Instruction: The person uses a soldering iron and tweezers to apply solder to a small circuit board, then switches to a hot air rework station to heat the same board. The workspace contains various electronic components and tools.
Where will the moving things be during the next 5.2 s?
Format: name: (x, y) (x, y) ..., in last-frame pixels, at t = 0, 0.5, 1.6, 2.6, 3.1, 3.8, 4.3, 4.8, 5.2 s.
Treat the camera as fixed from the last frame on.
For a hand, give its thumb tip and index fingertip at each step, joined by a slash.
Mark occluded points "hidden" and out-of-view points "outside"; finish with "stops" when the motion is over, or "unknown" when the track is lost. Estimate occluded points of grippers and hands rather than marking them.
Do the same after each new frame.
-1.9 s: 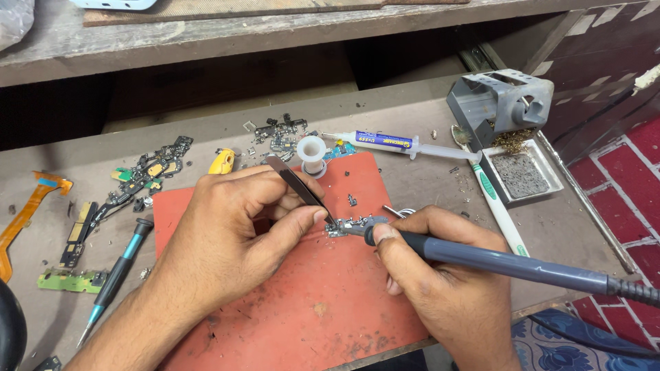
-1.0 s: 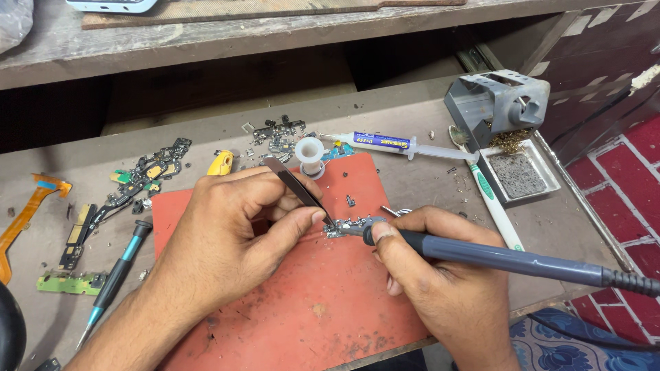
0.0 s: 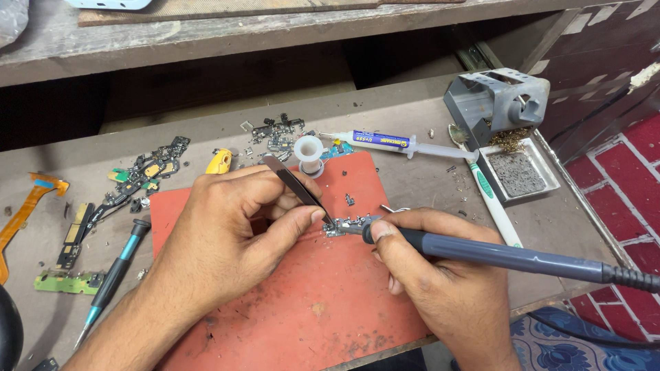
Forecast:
blue-gray soldering iron: (485, 255) (485, 253) (485, 254) (494, 244) (481, 172) (464, 154) stops
right hand: (380, 229)/(377, 229) (381, 228)/(377, 228) (378, 227)/(375, 229) (391, 217)/(388, 206) (403, 158)/(396, 154) (390, 153)/(381, 154) stops

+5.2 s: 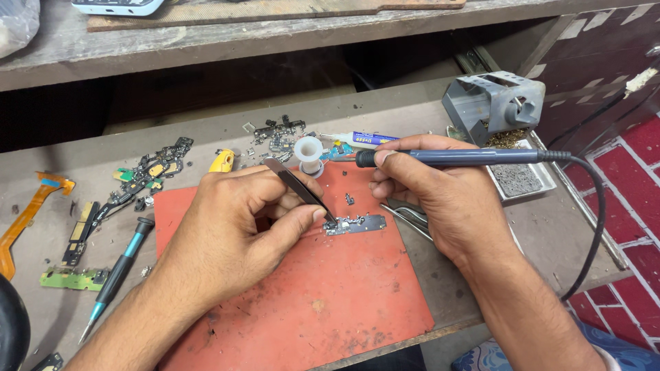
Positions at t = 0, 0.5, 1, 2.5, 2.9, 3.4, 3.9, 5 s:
blue-gray soldering iron: (460, 157) (460, 158) (460, 158) (460, 161) (460, 161) (462, 160) (542, 166) (628, 192)
dark metal tweezers: (298, 188) (298, 188) (298, 188) (299, 189) (298, 188) (306, 185) (351, 179) hidden
left hand: (315, 215)/(301, 219) (315, 214)/(302, 218) (315, 216)/(302, 218) (315, 215)/(302, 218) (314, 214)/(301, 219) (320, 210)/(312, 203) (318, 208)/(316, 177) (507, 92)/(508, 71)
right hand: (387, 158)/(380, 156) (389, 158)/(382, 156) (389, 156)/(382, 156) (386, 161)/(380, 157) (388, 160)/(381, 157) (390, 158)/(383, 156) (471, 142)/(457, 130) (544, 156)/(550, 138)

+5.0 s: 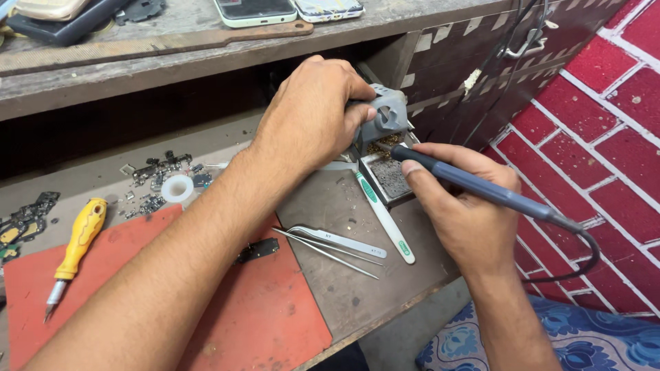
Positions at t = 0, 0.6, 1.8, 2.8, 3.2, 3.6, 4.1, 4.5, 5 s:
blue-gray soldering iron: (480, 188) (473, 168) (468, 179) (487, 166) (521, 212) (404, 230) (355, 221) (345, 211) (348, 208)
white plastic solder spool: (178, 191) (178, 191) (178, 191) (178, 191) (178, 191) (181, 198) (185, 208) (189, 203) (191, 206)
left hand: (373, 113)/(372, 95) (371, 116)/(368, 98) (372, 113)/(369, 96) (372, 112)/(371, 96) (372, 116)/(372, 93) (237, 136)/(240, 117) (183, 228)/(180, 190) (186, 216)/(179, 185) (183, 216)/(180, 179)
right hand: (411, 166)/(415, 149) (405, 157)/(409, 141) (407, 157)/(406, 151) (411, 151)/(413, 142) (434, 173)/(435, 158) (343, 214)/(331, 197) (283, 217)/(279, 202) (272, 213)/(271, 200) (284, 210)/(280, 199)

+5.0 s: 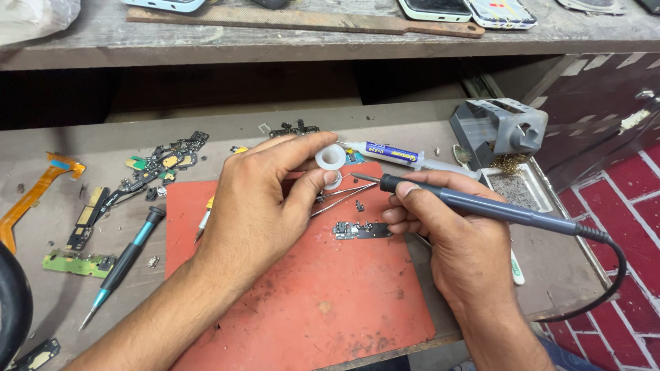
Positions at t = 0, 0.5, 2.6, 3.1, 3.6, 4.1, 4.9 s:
blue-gray soldering iron: (476, 204) (477, 204) (476, 206) (476, 205) (476, 205) (476, 205) (495, 210)
white plastic solder spool: (331, 164) (332, 165) (332, 164) (333, 164) (334, 163) (334, 162) (317, 153)
left hand: (328, 170)/(332, 136) (328, 172)/(336, 138) (327, 173)/(336, 138) (327, 170)/(335, 138) (329, 171)/(335, 138) (328, 170)/(336, 138) (312, 164)/(317, 121)
right hand: (409, 189)/(403, 179) (409, 191)/(403, 179) (407, 192)/(402, 180) (407, 192)/(401, 180) (407, 192)/(403, 180) (407, 192)/(401, 179) (424, 185)/(419, 171)

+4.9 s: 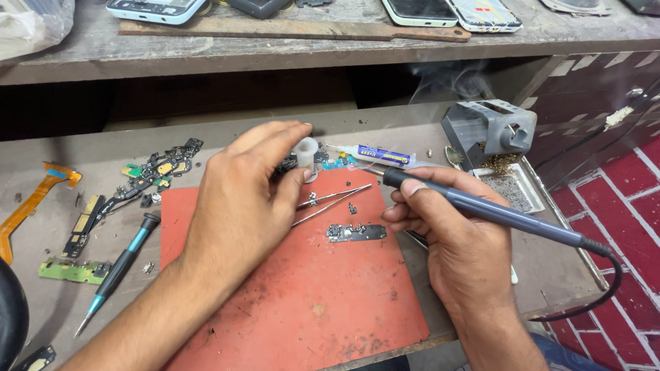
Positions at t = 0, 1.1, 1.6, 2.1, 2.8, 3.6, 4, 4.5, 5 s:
blue-gray soldering iron: (485, 209) (536, 227) (491, 260) (486, 271) (478, 268) (480, 281) (477, 287) (437, 311) (436, 308)
dark metal tweezers: (326, 202) (308, 136) (302, 185) (304, 193) stops
left hand: (303, 168)/(306, 125) (306, 168)/(302, 151) (314, 212)/(317, 194) (314, 221)/(315, 212) stops
right hand: (415, 186)/(410, 172) (473, 197)/(458, 176) (412, 233)/(407, 213) (400, 243)/(397, 223) (381, 245)/(385, 235) (381, 257)/(384, 239) (377, 258)/(384, 241) (369, 272)/(380, 256) (370, 271)/(381, 256)

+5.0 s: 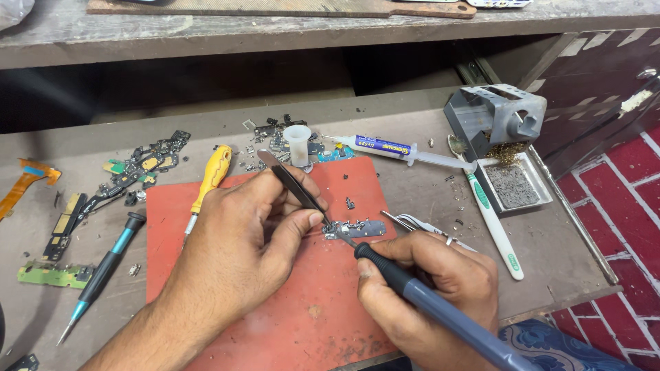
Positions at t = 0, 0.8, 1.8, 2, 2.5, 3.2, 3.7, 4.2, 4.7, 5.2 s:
blue-gray soldering iron: (438, 309) (469, 296) (483, 218) (481, 218) (480, 218) (481, 215) (482, 226) stops
right hand: (367, 269)/(379, 253) (397, 244)/(396, 220) (380, 233)/(379, 216) (377, 232)/(377, 217) stops

